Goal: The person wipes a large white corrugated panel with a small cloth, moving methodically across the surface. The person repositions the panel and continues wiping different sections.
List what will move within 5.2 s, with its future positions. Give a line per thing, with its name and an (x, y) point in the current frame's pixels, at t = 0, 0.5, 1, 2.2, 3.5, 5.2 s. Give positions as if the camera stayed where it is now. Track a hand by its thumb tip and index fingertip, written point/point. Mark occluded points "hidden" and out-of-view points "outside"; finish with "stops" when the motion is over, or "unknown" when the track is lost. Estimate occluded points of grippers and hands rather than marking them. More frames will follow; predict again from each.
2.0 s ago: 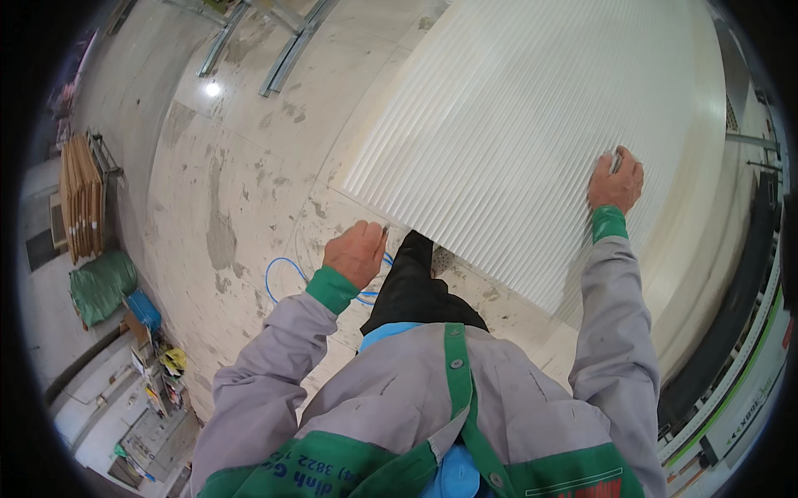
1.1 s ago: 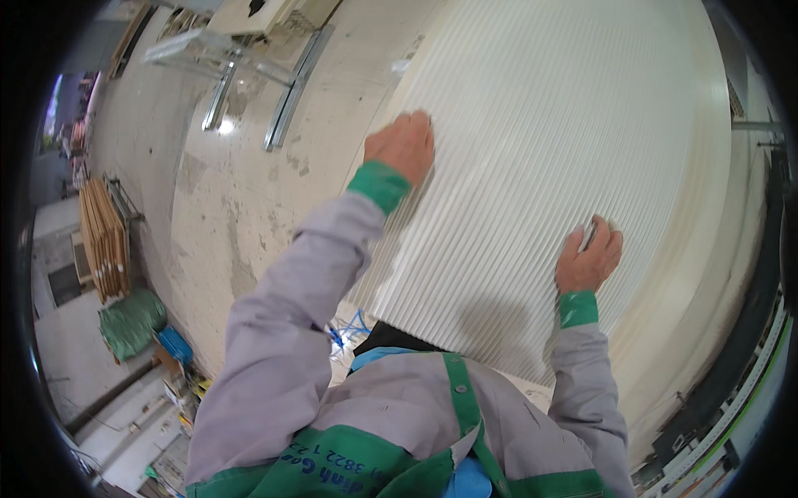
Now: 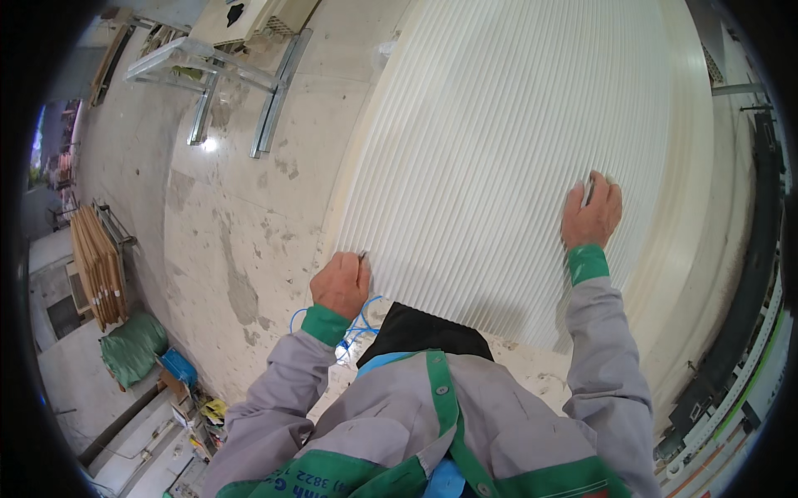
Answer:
small dark folded sanding cloth: (362, 256) (368, 239) (374, 220) hidden (353, 254) outside
left hand: (367, 256)/(358, 260) outside (376, 228)/(366, 232) outside (354, 261)/(345, 264) (446, 10)/(434, 12)

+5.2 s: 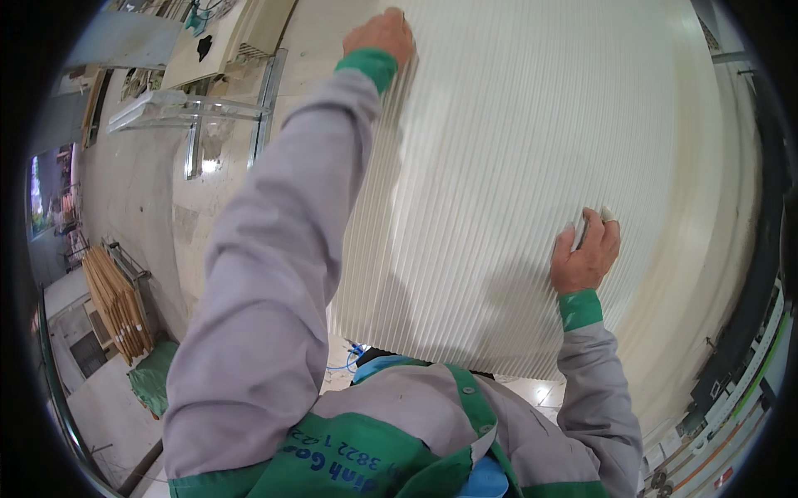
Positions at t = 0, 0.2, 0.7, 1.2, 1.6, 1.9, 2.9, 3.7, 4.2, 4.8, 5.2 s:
small dark folded sanding cloth: (404, 15) (401, 5) (342, 316) (337, 300) (383, 47) (366, 102) (329, 314) (334, 259) (338, 218) (365, 77) (342, 170)
left hand: (401, 28)/(390, 31) (401, 17)/(392, 20) (346, 318)/(338, 322) (341, 304)/(334, 306) (383, 56)/(372, 61) outside (333, 321)/(327, 322) outside (342, 226)/(334, 224) (367, 84)/(356, 85) (379, 35)/(372, 36)
right hand: (569, 227)/(589, 208) (566, 221)/(586, 203) (571, 205)/(590, 188) (574, 206)/(591, 191) (567, 223)/(586, 205) (567, 226)/(586, 207) (574, 204)/(590, 189) (567, 228)/(586, 208) (571, 213)/(589, 194) (566, 221)/(586, 204) (566, 220)/(586, 203)

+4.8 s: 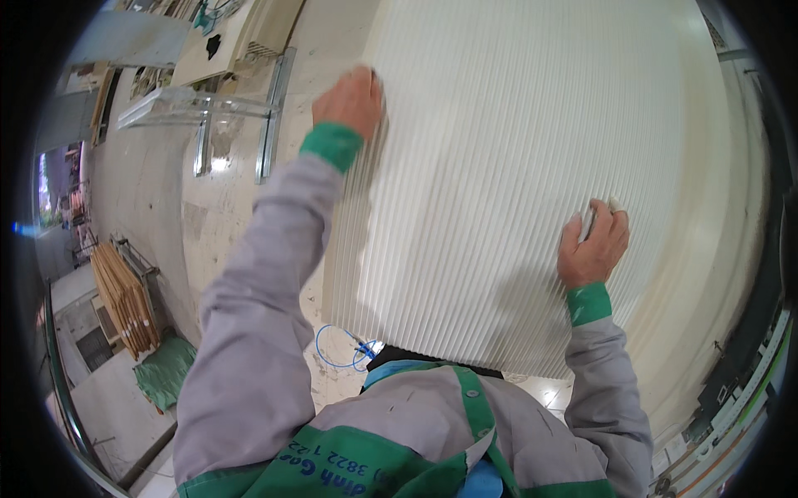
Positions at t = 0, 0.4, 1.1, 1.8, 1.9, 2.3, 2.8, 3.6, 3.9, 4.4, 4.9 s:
small dark folded sanding cloth: (373, 73) (350, 167) (327, 327) (375, 46) (374, 50) (372, 68) (328, 356) (394, 15) (366, 103) (334, 260) (365, 370)
left hand: (375, 80)/(363, 82) (386, 31)/(379, 33) (333, 332)/(327, 333) (377, 57)/(365, 61) (388, 5)/(378, 9) (371, 78)/(363, 79) (333, 358)/(328, 359) (393, 26)/(384, 28) outside (338, 262)/(330, 260) (364, 365)/(359, 355)
right hand: (578, 220)/(598, 201) (578, 218)/(598, 200) (587, 202)/(604, 187) (581, 222)/(600, 204) (582, 224)/(601, 205) (585, 216)/(603, 198) (587, 203)/(603, 187) (579, 226)/(598, 209) (572, 224)/(593, 208) (570, 219)/(590, 205) (427, 380)/(433, 366)

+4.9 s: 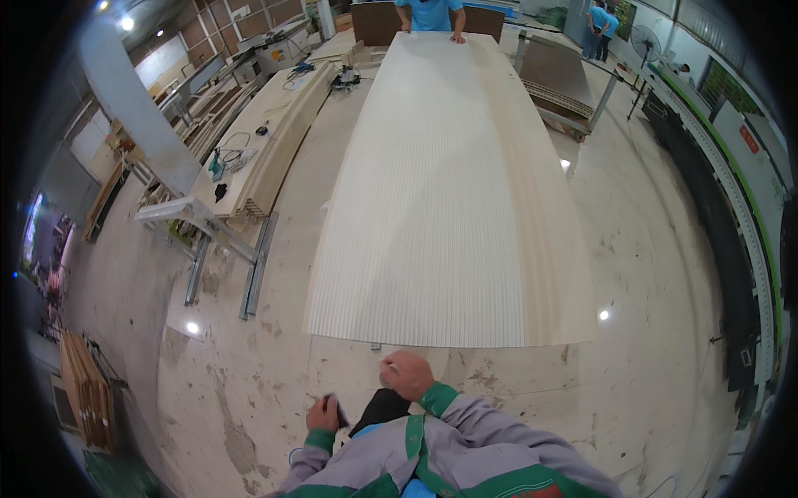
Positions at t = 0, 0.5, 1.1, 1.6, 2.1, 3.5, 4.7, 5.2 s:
small dark folded sanding cloth: (334, 410) (323, 336) (351, 269) (348, 270) (340, 242) (356, 172) (334, 257) (360, 164)
left hand: (333, 397)/(329, 399) (313, 343)/(322, 338) (235, 346)/(240, 348) (256, 273)/(256, 274) (253, 256)/(251, 261) (377, 107)/(378, 123) (381, 106)/(379, 110) (373, 108)/(381, 114)
right hand: (382, 368)/(386, 361) (322, 341)/(326, 330) (345, 270)/(357, 276) (342, 267)/(351, 279) (337, 239)/(340, 249) (355, 172)/(354, 173) (330, 256)/(330, 259) (358, 165)/(359, 166)

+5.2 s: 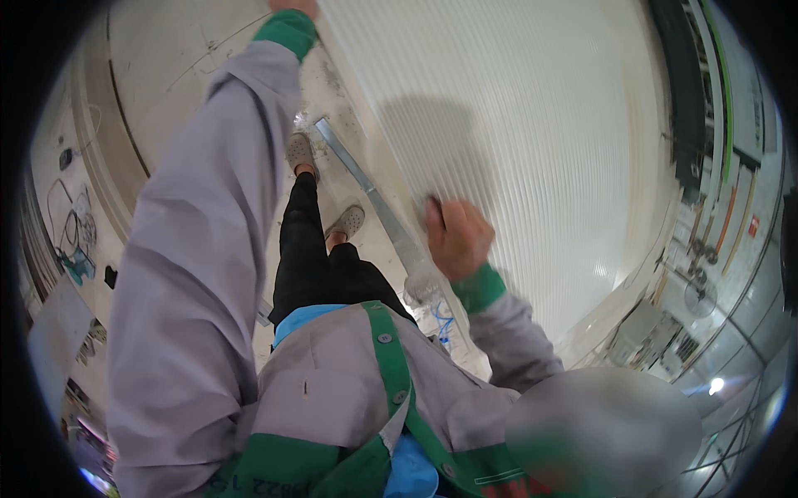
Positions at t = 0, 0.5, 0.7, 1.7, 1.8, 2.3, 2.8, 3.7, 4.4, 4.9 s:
small dark folded sanding cloth: (435, 204) hidden hidden (377, 92) (421, 197) (482, 325) (461, 270) outside (459, 244) outside

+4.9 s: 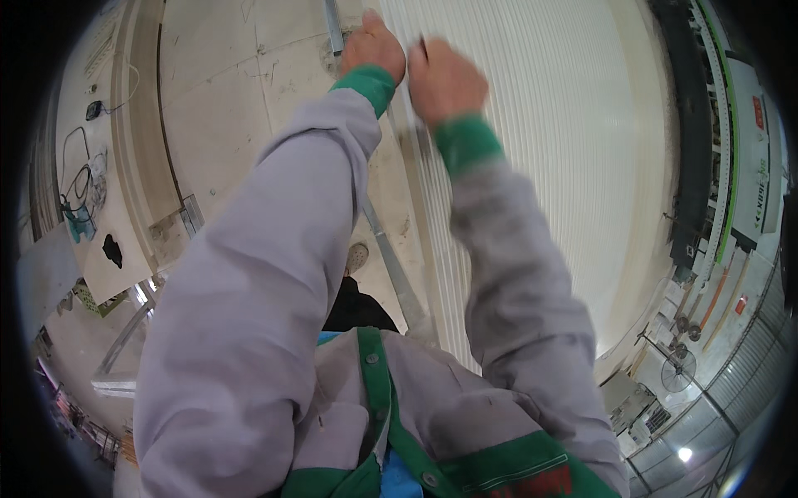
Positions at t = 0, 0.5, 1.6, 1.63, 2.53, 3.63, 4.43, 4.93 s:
small dark folded sanding cloth: (423, 47) (463, 344) hidden hidden (471, 294) (471, 374) (446, 81) (435, 14)
left hand: (368, 12)/(374, 37) (393, 5)/(355, 33) (369, 31)/(383, 44) (368, 29)/(384, 45) (367, 18)/(380, 39) (396, 22)/(392, 6) (370, 23)/(373, 34) (379, 16)/(384, 42)
right hand: (417, 64)/(427, 75) (457, 340)/(464, 350) outside outside (466, 285)/(471, 299) (468, 373)/(472, 382) (439, 84)/(448, 96) (429, 19)/(443, 34)

